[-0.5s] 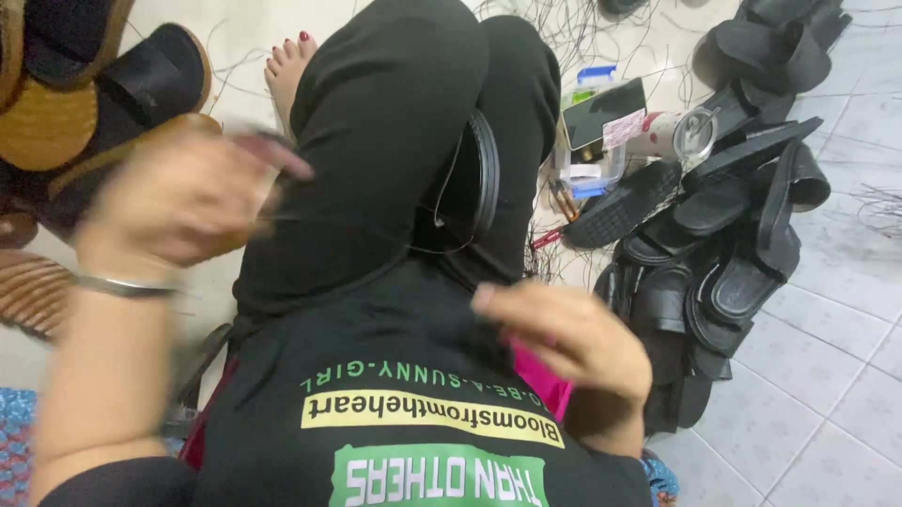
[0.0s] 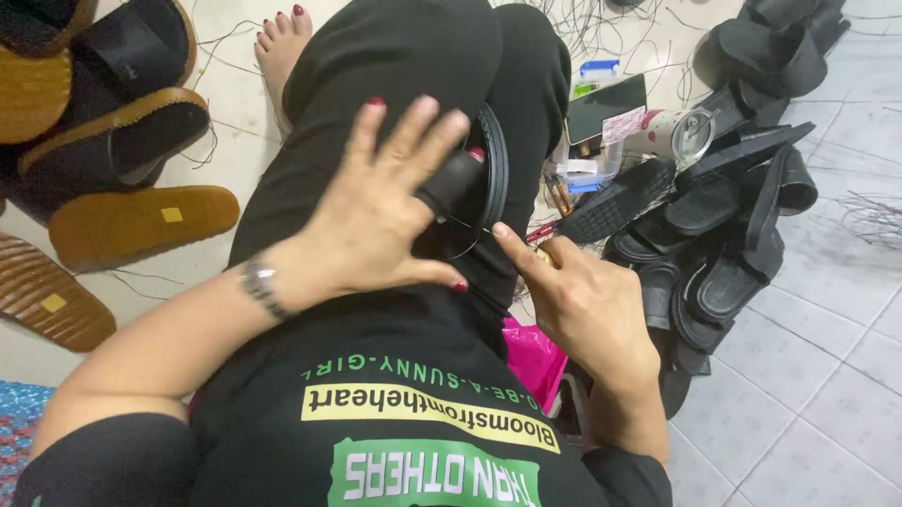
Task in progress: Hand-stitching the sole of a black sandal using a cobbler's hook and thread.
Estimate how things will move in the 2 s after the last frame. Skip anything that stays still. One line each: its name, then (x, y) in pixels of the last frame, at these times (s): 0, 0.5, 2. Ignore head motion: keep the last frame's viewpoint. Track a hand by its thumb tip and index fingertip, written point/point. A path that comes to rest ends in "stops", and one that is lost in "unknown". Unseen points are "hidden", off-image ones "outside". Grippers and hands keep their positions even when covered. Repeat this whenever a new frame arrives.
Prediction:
black stitching thread: (462, 227) (485, 221) (460, 232)
left hand: (457, 279)/(473, 155) (484, 224)/(473, 193) (438, 266)/(467, 250)
right hand: (534, 270)/(505, 225) (530, 263)/(507, 220) (502, 263)/(496, 240)

